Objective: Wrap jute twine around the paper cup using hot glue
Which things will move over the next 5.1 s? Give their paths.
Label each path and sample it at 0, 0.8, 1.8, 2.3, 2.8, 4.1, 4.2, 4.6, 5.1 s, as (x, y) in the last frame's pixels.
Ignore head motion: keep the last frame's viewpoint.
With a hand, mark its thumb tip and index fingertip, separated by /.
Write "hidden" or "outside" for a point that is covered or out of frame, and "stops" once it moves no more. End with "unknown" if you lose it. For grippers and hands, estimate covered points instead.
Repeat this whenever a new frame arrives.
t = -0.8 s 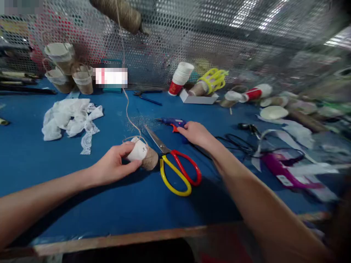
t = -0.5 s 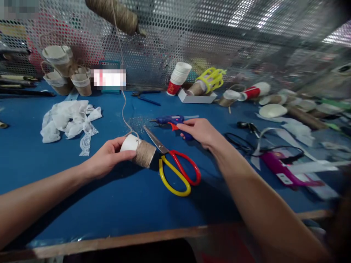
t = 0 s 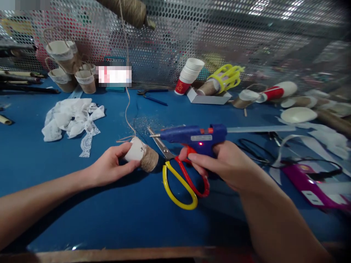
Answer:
blue hot glue gun: (199, 138) (195, 163) (197, 162) (193, 166) (195, 156) (194, 156) (193, 160) (195, 157) (192, 152)
right hand: (185, 155)/(181, 158) (183, 171)/(186, 183) (186, 178)/(182, 176) (190, 176)/(181, 175) (185, 169)/(191, 181) (186, 167)/(193, 181) (185, 170)/(185, 176) (185, 168)/(189, 179) (184, 163)/(207, 179)

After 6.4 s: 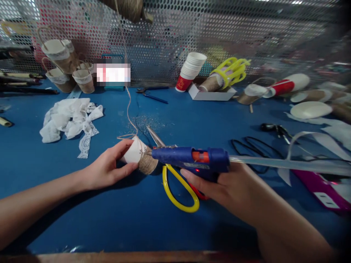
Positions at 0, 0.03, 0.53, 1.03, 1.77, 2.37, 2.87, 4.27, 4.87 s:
twine-wrapped paper cup: (140, 156) (140, 156) (140, 155) (140, 155) (141, 155) (141, 156) (142, 159) (146, 173) (148, 184)
blue hot glue gun: (194, 160) (194, 160) (190, 167) (194, 158) (187, 146) (184, 126) (187, 128) stops
jute twine strand: (128, 110) (128, 110) (128, 110) (128, 110) (128, 110) (128, 110) (128, 110) (167, 92) (160, 99)
left hand: (138, 164)/(142, 149) (138, 164)/(142, 149) (138, 163)/(141, 149) (137, 164)/(141, 148) (137, 163)/(141, 149) (136, 163)/(141, 148) (137, 169)/(141, 156) (139, 181)/(146, 165) (134, 193)/(148, 178)
right hand: (185, 171)/(192, 185) (185, 172)/(190, 185) (183, 176)/(177, 172) (184, 169)/(192, 184) (179, 159)/(192, 172) (181, 126)/(188, 136) (137, 133)/(139, 152) (186, 121)/(185, 130) (174, 130)/(175, 138)

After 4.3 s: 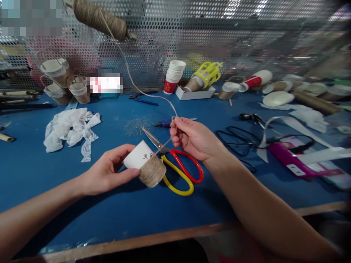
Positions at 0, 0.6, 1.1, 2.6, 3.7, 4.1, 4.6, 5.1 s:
twine-wrapped paper cup: (145, 164) (148, 171) (149, 172) (144, 166) (144, 167) (145, 176) (140, 162) (137, 153)
jute twine strand: (156, 96) (152, 102) (143, 107) (129, 115) (129, 114) (147, 104) (114, 118) (114, 118)
left hand: (140, 171)/(144, 158) (137, 181)/(147, 166) (137, 184)/(146, 169) (146, 180)/(146, 167) (145, 170)/(144, 172) (147, 178)/(151, 180) (141, 162)/(144, 161) (138, 154)/(140, 154)
right hand: (174, 118)/(174, 125) (165, 127)/(167, 133) (154, 137)/(156, 144) (142, 153)/(139, 151) (146, 146)/(150, 150) (166, 121)/(169, 124) (150, 116)/(148, 112) (148, 147)/(141, 144)

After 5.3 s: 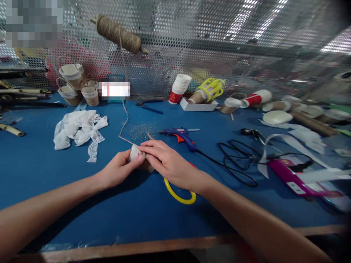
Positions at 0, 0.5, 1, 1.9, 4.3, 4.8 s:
blue hot glue gun: (180, 134) (180, 134) (179, 134) (184, 131) (182, 164) (182, 164)
right hand: (148, 155)/(137, 149) (177, 135)/(169, 131) (183, 138)/(184, 140) (181, 150)/(178, 147) (175, 170)/(178, 173) (175, 171)/(179, 174)

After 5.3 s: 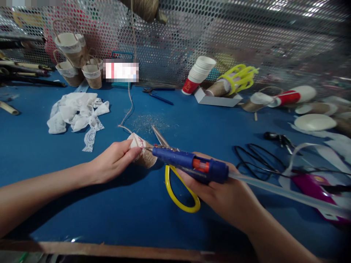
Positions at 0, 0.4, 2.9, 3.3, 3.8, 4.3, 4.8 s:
blue hot glue gun: (194, 164) (194, 163) (187, 171) (192, 159) (193, 160) (193, 157) (192, 156)
left hand: (140, 146)/(144, 153) (140, 148)/(143, 156) (140, 146)/(141, 155) (139, 149)/(139, 159) stops
right hand: (184, 169)/(186, 173) (181, 169)/(181, 168) (180, 176)/(184, 181) (183, 166)/(182, 173) (181, 170)/(179, 177) (182, 166)/(181, 175) (183, 165)/(180, 174)

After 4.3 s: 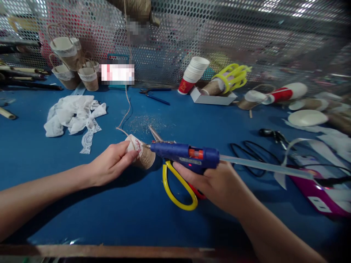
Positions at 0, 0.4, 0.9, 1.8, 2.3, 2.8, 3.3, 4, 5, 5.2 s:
twine-wrapped paper cup: (141, 152) (141, 152) (141, 152) (140, 151) (139, 152) (140, 152) (139, 152) (144, 167) stops
blue hot glue gun: (189, 156) (188, 155) (185, 165) (191, 151) (189, 121) (189, 123) (188, 127) stops
jute twine strand: (129, 109) (129, 109) (129, 109) (129, 109) (129, 109) (129, 109) (125, 107) (136, 112) (135, 109) (134, 110)
right hand: (178, 164)/(177, 173) (179, 164)/(177, 173) (176, 171)/(178, 178) (180, 161)/(185, 171) (182, 126)/(184, 130) (160, 121)/(163, 126) (136, 130)/(141, 133) (149, 142)/(153, 147) (148, 145)/(153, 154) (149, 145)/(154, 156)

